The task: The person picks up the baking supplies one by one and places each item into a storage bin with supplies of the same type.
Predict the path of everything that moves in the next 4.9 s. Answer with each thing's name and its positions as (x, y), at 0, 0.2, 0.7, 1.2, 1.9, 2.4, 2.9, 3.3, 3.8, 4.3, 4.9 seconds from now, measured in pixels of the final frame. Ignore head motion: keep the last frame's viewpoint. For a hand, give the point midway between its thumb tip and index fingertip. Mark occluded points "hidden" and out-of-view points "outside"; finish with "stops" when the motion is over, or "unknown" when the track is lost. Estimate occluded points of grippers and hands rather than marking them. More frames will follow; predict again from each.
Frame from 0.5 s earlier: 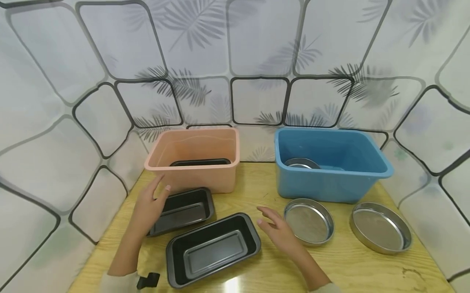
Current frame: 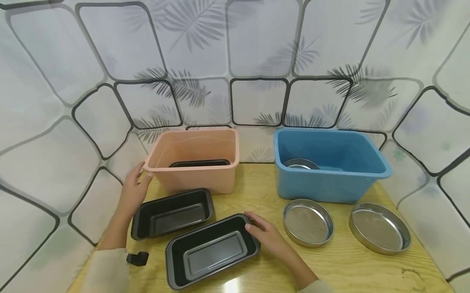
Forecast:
black rectangular loaf pan: (213, 251) (213, 250) (212, 250) (212, 250) (213, 251) (215, 248) (221, 231) (223, 210) (219, 185) (211, 164) (199, 152)
left hand: (148, 165) (146, 162) (152, 156) stops
right hand: (245, 218) (243, 219) (242, 222) (243, 223) (244, 222) (247, 220) (257, 208) (261, 190) (259, 171) (251, 152) (236, 140)

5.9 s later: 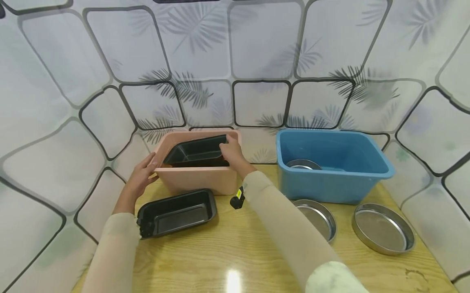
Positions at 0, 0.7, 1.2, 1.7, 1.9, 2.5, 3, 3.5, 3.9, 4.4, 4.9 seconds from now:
black rectangular loaf pan: (198, 151) (198, 154) (200, 157) (200, 161) stops
right hand: (224, 138) (220, 141) (217, 144) (219, 142) (219, 140) (217, 136) (217, 137) (216, 155) (214, 175) (212, 193) (206, 199)

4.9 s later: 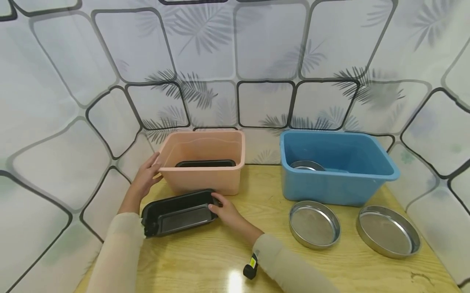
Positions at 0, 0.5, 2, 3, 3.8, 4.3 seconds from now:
black rectangular loaf pan: (181, 213) (182, 213) (195, 212) (204, 206) (201, 188) (198, 170)
right hand: (210, 199) (210, 199) (227, 197) (238, 191) (240, 175) (238, 160)

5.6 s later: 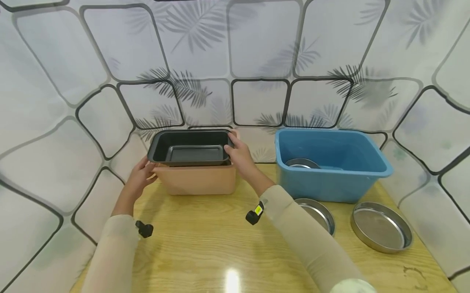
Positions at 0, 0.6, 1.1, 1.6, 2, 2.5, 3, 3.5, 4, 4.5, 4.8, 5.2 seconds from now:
black rectangular loaf pan: (192, 148) (194, 148) (195, 151) (195, 154) (197, 156) (197, 157) (200, 163) stops
right hand: (227, 138) (223, 137) (219, 138) (212, 142) (212, 144) (212, 145) (215, 143) (212, 141) (218, 142) (241, 141) (271, 139) (304, 138)

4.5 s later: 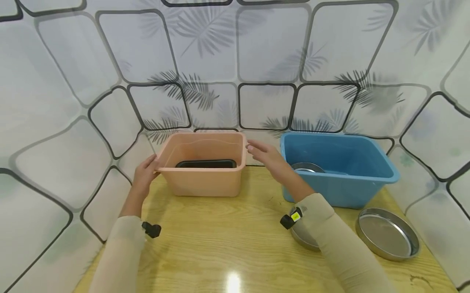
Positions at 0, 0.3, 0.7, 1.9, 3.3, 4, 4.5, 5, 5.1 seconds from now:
small round steel sieve: (305, 230) (305, 230) (305, 230) (305, 230) (319, 226) (323, 227) (323, 230) (320, 226) (320, 227)
left hand: (156, 156) (149, 151) (163, 149) (269, 194) (296, 212) (299, 216) (297, 215) (294, 213) (293, 213)
right hand: (247, 143) (277, 142) (310, 142) (390, 153) (390, 162) stops

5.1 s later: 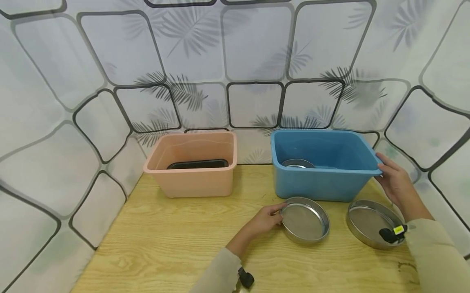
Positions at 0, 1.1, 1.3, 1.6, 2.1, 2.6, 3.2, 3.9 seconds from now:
small round steel sieve: (304, 220) (312, 211) (313, 202) (311, 187) (301, 161) (300, 151) (306, 145) (309, 148)
left hand: (285, 210) (288, 199) (288, 192) (285, 178) (278, 154) (280, 143) (289, 139) (295, 140)

